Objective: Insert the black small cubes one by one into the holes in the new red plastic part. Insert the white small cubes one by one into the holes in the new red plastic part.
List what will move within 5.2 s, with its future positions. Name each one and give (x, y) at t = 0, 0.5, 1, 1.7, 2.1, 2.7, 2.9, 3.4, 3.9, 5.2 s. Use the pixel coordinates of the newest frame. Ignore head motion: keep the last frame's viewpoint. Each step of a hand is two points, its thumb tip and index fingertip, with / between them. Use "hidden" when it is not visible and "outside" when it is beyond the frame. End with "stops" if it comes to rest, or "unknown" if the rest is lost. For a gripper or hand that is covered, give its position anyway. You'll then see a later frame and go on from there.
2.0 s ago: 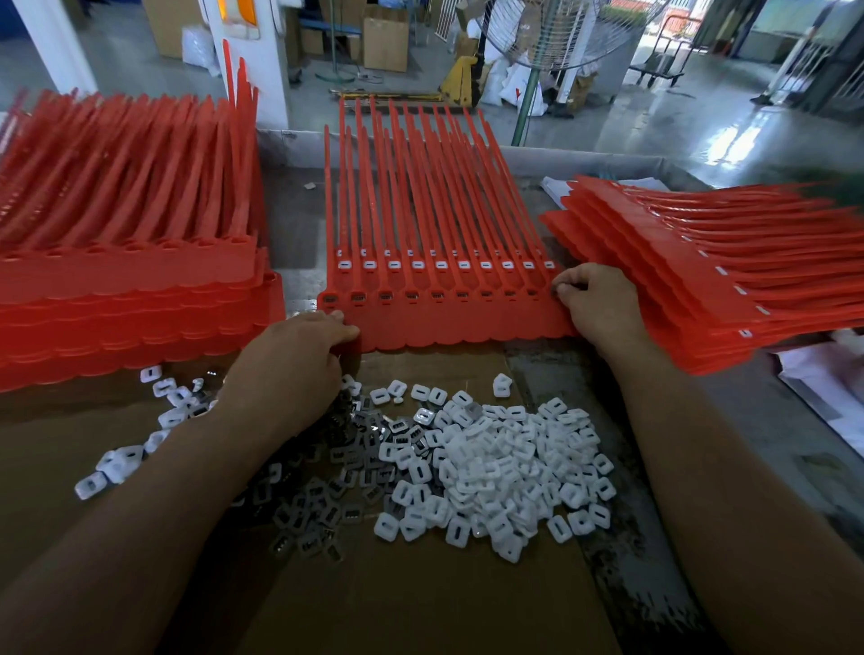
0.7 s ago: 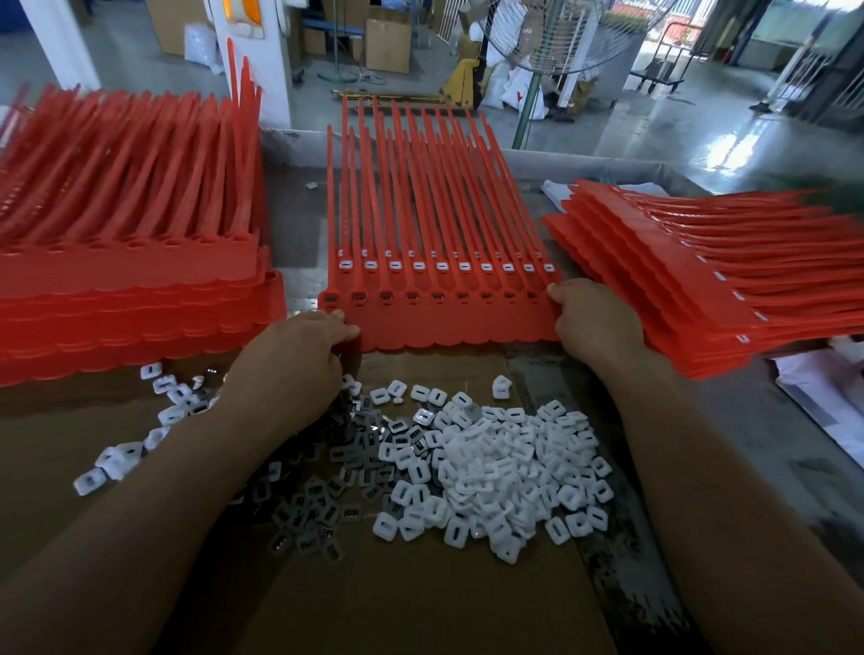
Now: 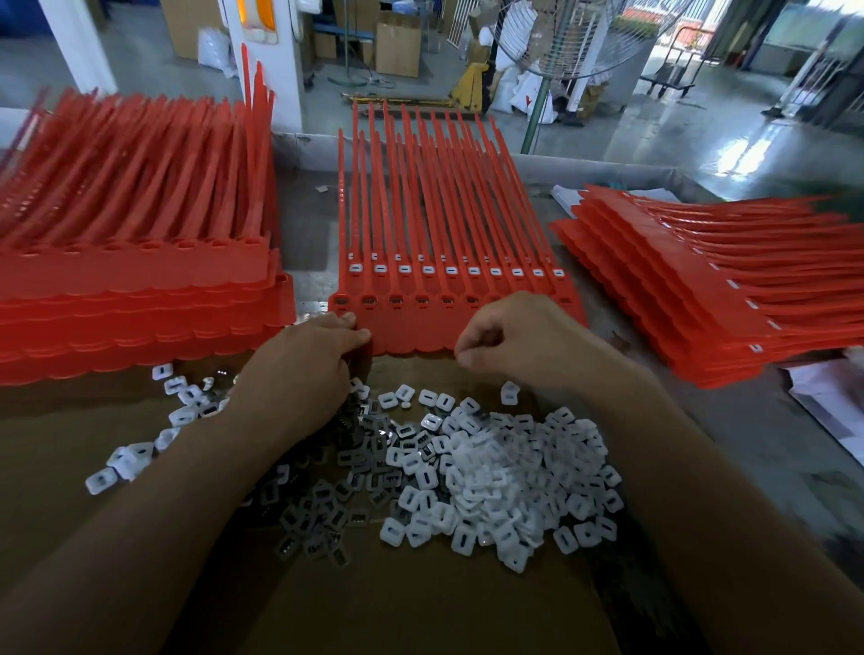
small white plastic cube: (445, 402) (438, 389) (431, 375) (348, 296) (341, 308) stops
small white plastic cube: (428, 397) (428, 397) (428, 397) (428, 397) (428, 397) (428, 397) (428, 397) (428, 397) (412, 401) (384, 308)
left hand: (335, 345)/(372, 308) (339, 345)/(378, 308) (336, 351)/(377, 311) (335, 352)/(377, 313) (335, 356)/(382, 319) (336, 358)/(376, 320) (338, 358)/(379, 328) (338, 358)/(375, 313) (337, 354)/(373, 310) (340, 351)/(375, 317)
right hand: (451, 358)/(450, 358) (424, 405)/(426, 399) (422, 373)/(421, 375) (347, 286)/(343, 293) (336, 298)/(330, 304) (340, 293)/(340, 293) (335, 298)/(341, 289) (388, 359)/(386, 353) (401, 407)/(410, 406) (382, 301)/(381, 313)

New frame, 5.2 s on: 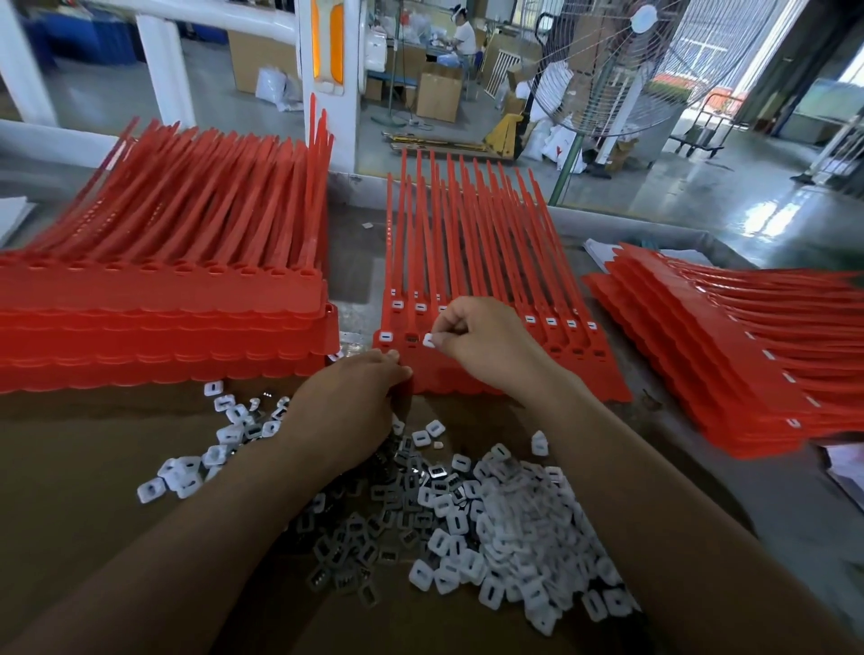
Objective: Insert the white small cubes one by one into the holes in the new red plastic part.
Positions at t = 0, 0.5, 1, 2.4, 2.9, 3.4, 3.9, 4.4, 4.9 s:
small white plastic cube: (429, 340) (410, 338) hidden (412, 338) stops
small white plastic cube: (421, 438) (421, 438) (421, 438) hidden hidden (456, 390) (457, 344) (436, 339) (436, 339)
right hand: (429, 334)/(429, 346) (407, 327)/(413, 342) (402, 332)/(412, 320) (414, 442)/(400, 426) (415, 437)/(418, 429) (442, 406)/(440, 385) (452, 338)/(445, 333) (431, 335)/(427, 342) (423, 340)/(435, 320)

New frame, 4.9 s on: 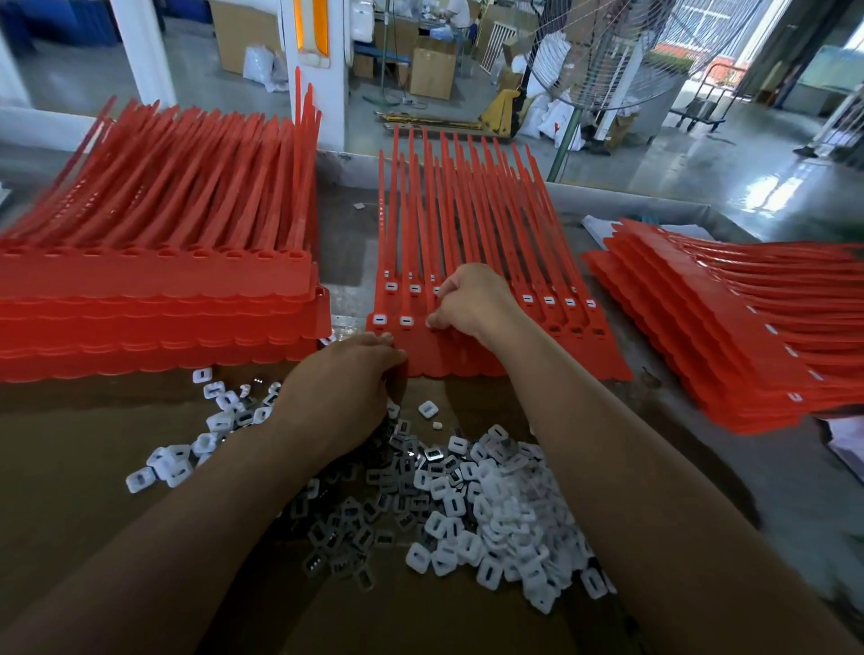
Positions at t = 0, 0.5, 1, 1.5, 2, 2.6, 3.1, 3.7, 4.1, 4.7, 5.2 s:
small white plastic cube: hidden hidden hidden hidden hidden hidden (496, 421) (471, 337) (458, 319) stops
right hand: (419, 322)/(432, 301) (417, 318)/(439, 298) (435, 333)/(429, 325) (450, 417)/(450, 413) (442, 411)/(436, 414) (481, 434)/(481, 428) (482, 411)/(482, 410) (467, 325)/(463, 334) (462, 306)/(454, 318) (449, 320)/(454, 307) (450, 316)/(461, 305)

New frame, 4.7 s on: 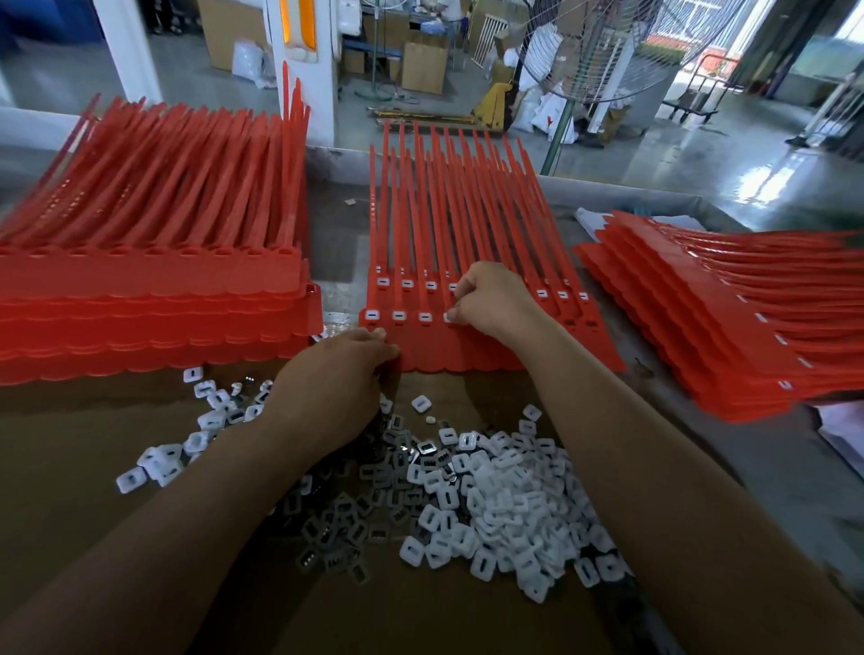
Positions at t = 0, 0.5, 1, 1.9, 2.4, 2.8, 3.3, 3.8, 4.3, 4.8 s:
small white plastic cube: (467, 440) (467, 440) (467, 440) (464, 439) (472, 402) (485, 337) (475, 317) stops
right hand: (442, 315)/(447, 302) (443, 311)/(454, 299) (447, 310)/(446, 315) (445, 445)/(447, 436) (463, 399)/(456, 395) (479, 333)/(476, 333) (470, 310)/(465, 314) (468, 318)/(464, 308) (471, 318)/(468, 306) (483, 309)/(470, 302)

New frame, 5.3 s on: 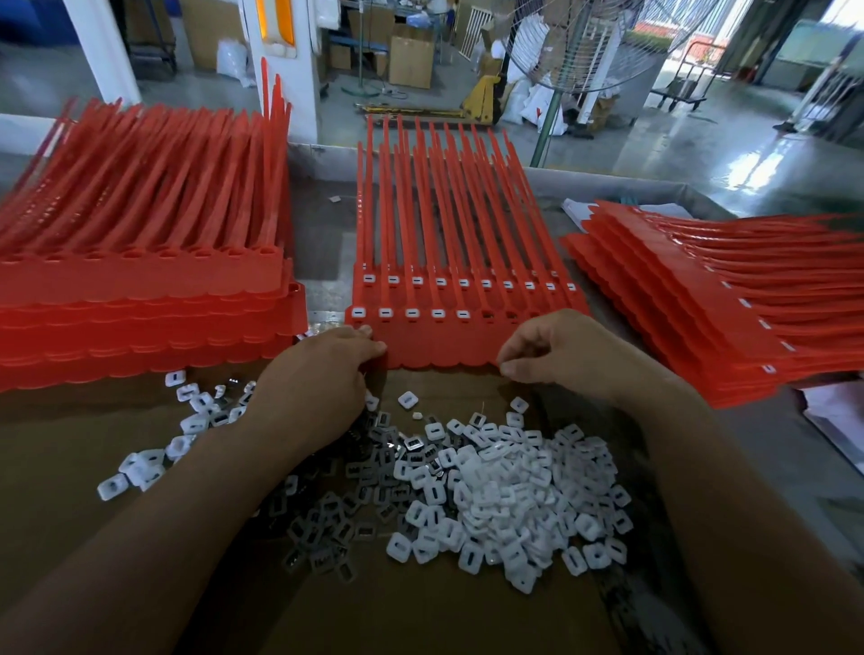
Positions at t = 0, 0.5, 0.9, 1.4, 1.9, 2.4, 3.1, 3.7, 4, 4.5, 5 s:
small white plastic cube: hidden hidden (475, 432) (491, 355) (502, 311) (487, 315) stops
right hand: (491, 369)/(492, 368) (481, 420)/(477, 411) (467, 439)/(469, 429) (486, 351)/(483, 350) (503, 303)/(500, 309) (485, 304)/(481, 313) (480, 313)/(486, 300) (483, 329)/(479, 316) (501, 348)/(496, 337) (526, 436)/(510, 424) (520, 447)/(509, 428)

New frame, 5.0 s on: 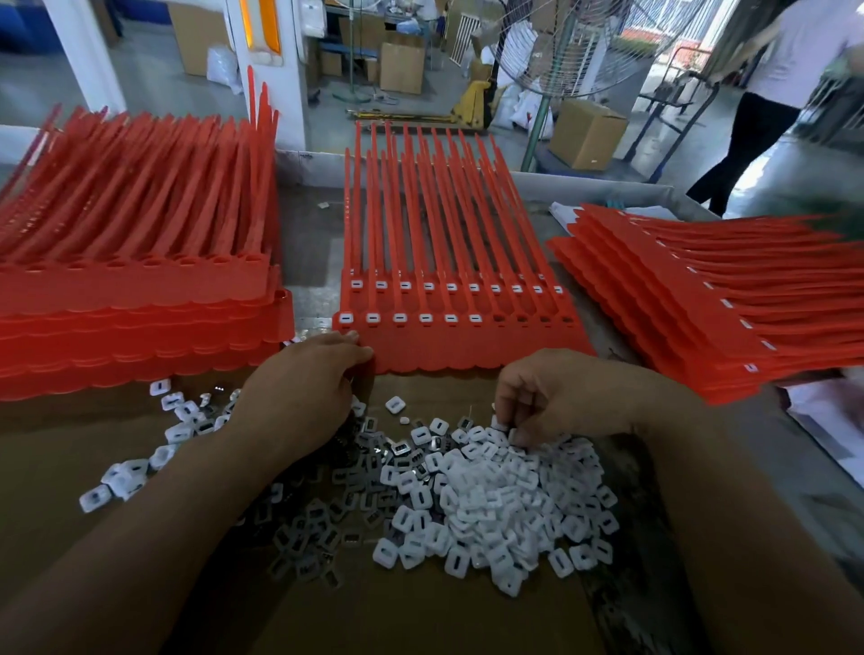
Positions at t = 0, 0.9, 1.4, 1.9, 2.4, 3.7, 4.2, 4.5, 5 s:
small white plastic cube: (514, 435) (513, 322) (498, 315) stops
small white plastic cube: hidden hidden hidden hidden hidden (549, 431) (532, 393) (535, 360) (527, 312)
right hand: (506, 446)/(494, 427) (512, 316)/(505, 313) (497, 309)/(487, 306) (491, 316)/(483, 301) (491, 315)/(490, 306) (552, 439)/(540, 421) (528, 398)/(519, 390) (534, 357)/(523, 353) (525, 308)/(519, 305)

